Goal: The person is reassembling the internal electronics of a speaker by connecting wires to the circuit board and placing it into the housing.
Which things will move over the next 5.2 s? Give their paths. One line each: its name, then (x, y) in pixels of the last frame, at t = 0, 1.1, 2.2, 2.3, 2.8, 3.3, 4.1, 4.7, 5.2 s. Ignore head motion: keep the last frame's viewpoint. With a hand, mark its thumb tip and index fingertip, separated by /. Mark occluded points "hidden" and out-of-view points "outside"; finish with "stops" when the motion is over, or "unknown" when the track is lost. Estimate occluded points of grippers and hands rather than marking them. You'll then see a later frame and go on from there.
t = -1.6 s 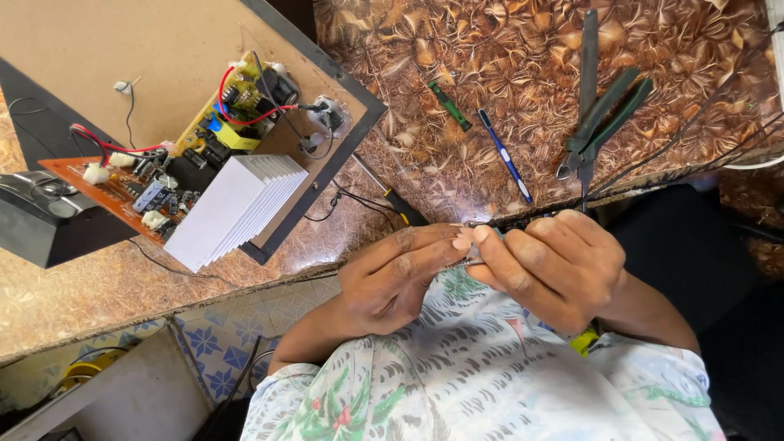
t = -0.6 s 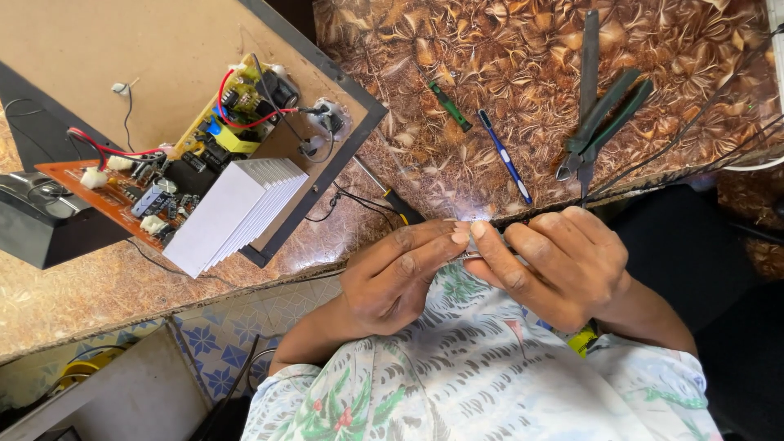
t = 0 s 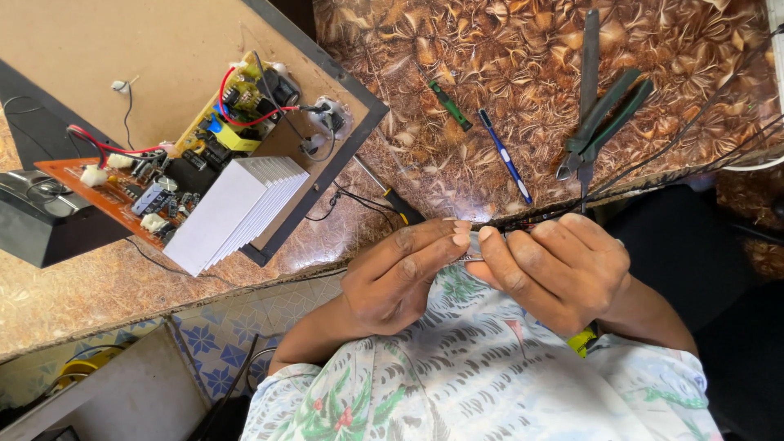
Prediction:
metal tweezers: hidden (476, 240) (515, 252) (474, 249) (473, 250) (474, 251) (476, 248) (475, 240) (515, 246)
small black multi-pin chip: (473, 246) (465, 234) (463, 238) (463, 238) (464, 240) (465, 241) (467, 239) (464, 232) (463, 232)
right hand: (473, 260)/(478, 235) (475, 250)/(477, 220) (468, 254)/(469, 225) (467, 251)/(469, 225) (470, 245)/(475, 232) (472, 248)/(474, 233) (470, 257)/(477, 228) (471, 243)/(476, 220) (472, 238)/(475, 220)

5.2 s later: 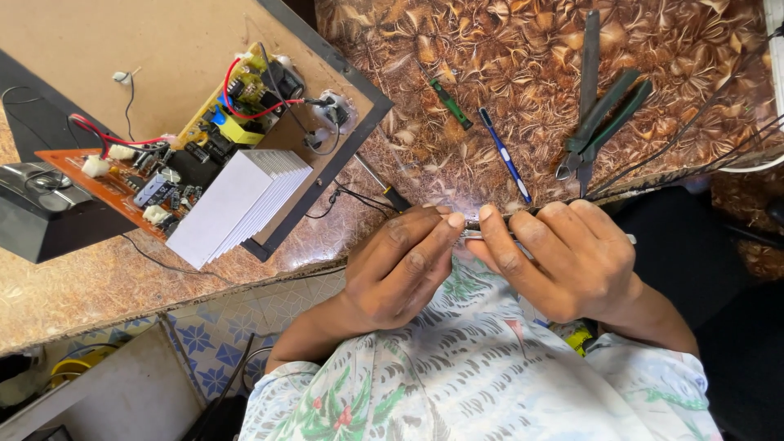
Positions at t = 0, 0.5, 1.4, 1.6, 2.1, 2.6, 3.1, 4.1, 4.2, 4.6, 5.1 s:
metal tweezers: (521, 243) (478, 235) (483, 235) (486, 233) (484, 232) (481, 235) (480, 245) (480, 155) (473, 158) (446, 168) (409, 181)
small black multi-pin chip: (468, 228) (469, 227) (472, 229) (471, 229) (471, 228) (470, 230) (470, 238) (451, 232) (451, 232) (441, 232) (423, 259)
left hand: (449, 245)/(463, 230) (448, 242)/(466, 228) (449, 240)/(467, 227) (443, 244)/(454, 219) (447, 245)/(456, 221) (444, 248)/(455, 225) (441, 254)/(456, 234) (430, 243)/(451, 231) (431, 241)/(447, 227) (430, 246)/(432, 235) (413, 271)/(415, 271)
right hand: (477, 234)/(480, 216) (482, 240)/(486, 222) (486, 235)/(487, 218) (471, 241)/(492, 210) (466, 241)/(490, 210) (469, 248)/(488, 212) (469, 255)/(489, 223) (488, 164)/(467, 146) (465, 161)/(451, 140) (414, 160)/(421, 145) (452, 252)/(415, 241)

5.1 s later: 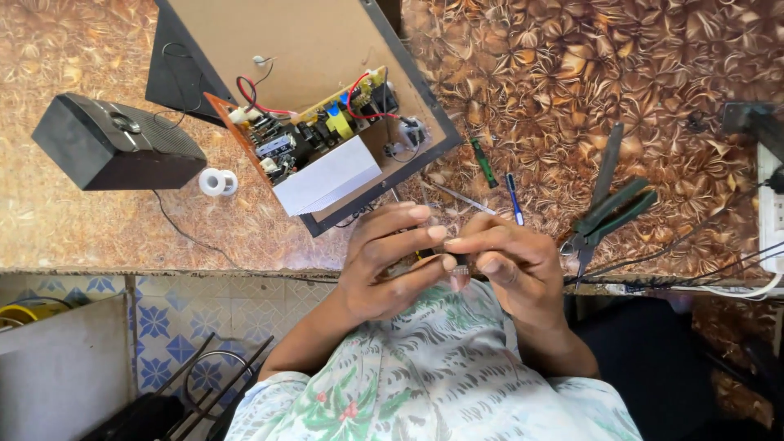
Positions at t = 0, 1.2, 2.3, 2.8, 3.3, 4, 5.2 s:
wooden speaker panel with circuit boards: (304, 61) (274, 54) (258, 184) (245, 192) (237, 259) (375, 161) (462, 178)
small black multi-pin chip: (457, 262) (448, 103) (466, 316) (408, 335) hidden hidden hidden
left hand: (448, 268)/(452, 267) (245, 161)/(223, 140) (250, 259)/(257, 206) (268, 278)/(301, 252) (345, 250)/(438, 234) (291, 200)/(289, 160) (332, 171)/(348, 129)
right hand: (482, 264)/(449, 249) (441, 115)/(465, 85) (459, 336)/(484, 313) (412, 345)/(414, 337) (424, 309)/(423, 309) (381, 365)/(381, 339) (380, 352)/(374, 315)

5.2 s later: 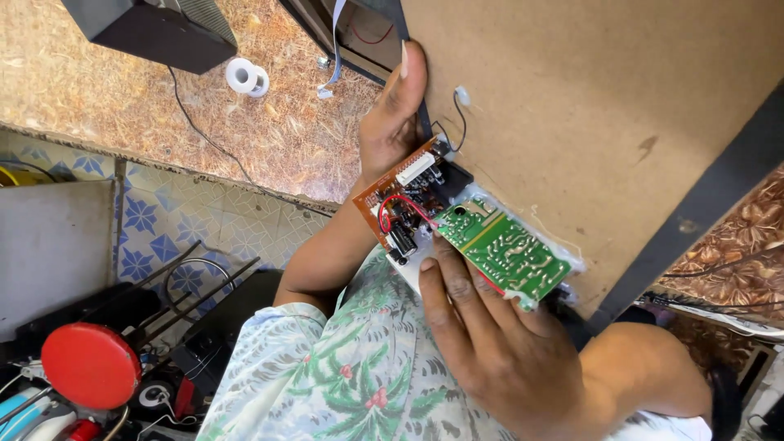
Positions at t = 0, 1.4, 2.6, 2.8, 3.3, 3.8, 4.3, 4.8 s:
wooden speaker panel with circuit boards: (576, 123) (423, 43) (436, 25) (444, 10) (454, 1) (452, 3) (457, 3) outside
left hand: (416, 70)/(445, 22) (318, 43)/(387, 73) (327, 34)/(369, 89) (334, 29)/(386, 59) (351, 26)/(396, 51) (349, 26)/(388, 65) (352, 27)/(384, 72) (359, 21)/(403, 57)
right hand: (427, 304)/(428, 261) (430, 266)/(379, 234) (442, 253)/(401, 206) (440, 248)/(400, 205) (435, 240)/(397, 205) (437, 243)/(399, 204) (441, 240)/(404, 202) (439, 242)/(407, 201)

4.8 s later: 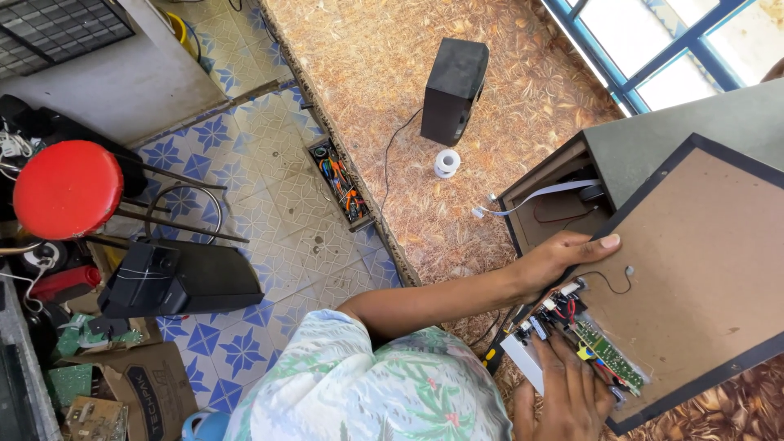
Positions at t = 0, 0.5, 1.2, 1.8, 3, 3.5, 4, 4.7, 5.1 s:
wooden speaker panel with circuit boards: (684, 284) (683, 286) (680, 285) (680, 286) (699, 258) (668, 285) (625, 283) (617, 275) (611, 269)
left hand: (615, 240)/(617, 272) (615, 241)/(617, 273) (612, 241)/(613, 273) (612, 242)/(618, 272) (609, 240)/(579, 262) (591, 237)/(587, 250) (548, 214)/(565, 193) (534, 220)/(556, 198) (538, 216)/(564, 198)
right hand: (528, 379)/(536, 336) (529, 378)/(535, 336) (529, 377)/(535, 336) (526, 376)/(536, 336) (517, 361)/(534, 333) (525, 362)/(547, 335) (544, 374)/(546, 341) (541, 387)/(531, 345) (539, 388)/(543, 346)

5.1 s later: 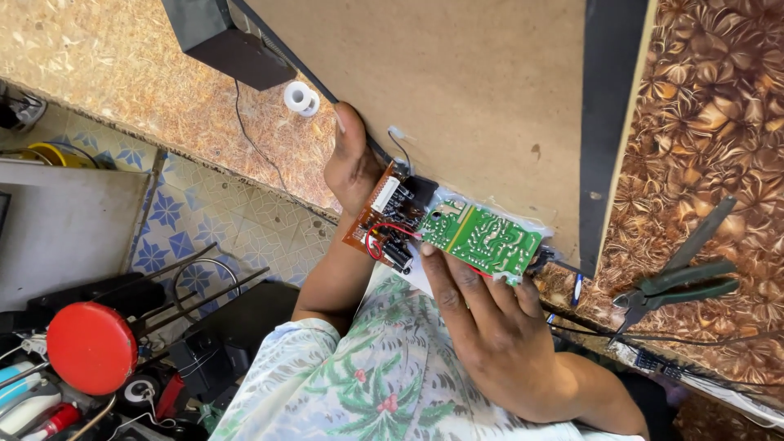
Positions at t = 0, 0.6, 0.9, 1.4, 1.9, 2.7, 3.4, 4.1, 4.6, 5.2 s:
wooden speaker panel with circuit boards: (466, 98) (414, 101) (414, 103) (412, 106) (434, 108) (474, 116) (462, 114) (484, 115) (494, 123) (502, 119)
left hand: (339, 111)/(365, 59) (325, 120)/(349, 65) (325, 119)/(345, 65) (327, 120)/(345, 70) (331, 119)/(354, 68) (339, 120)/(373, 70) (338, 123)/(368, 74) (344, 120)/(378, 71) (346, 128)/(379, 80) (346, 124)/(379, 77)
right hand: (443, 295)/(427, 248) (435, 299)/(419, 254) (439, 298)/(421, 255) (435, 296)/(419, 253) (444, 300)/(419, 255) (444, 296)/(421, 253) (444, 303)/(420, 260) (438, 307)/(417, 261) (430, 309)/(416, 266) (431, 305)/(424, 265)

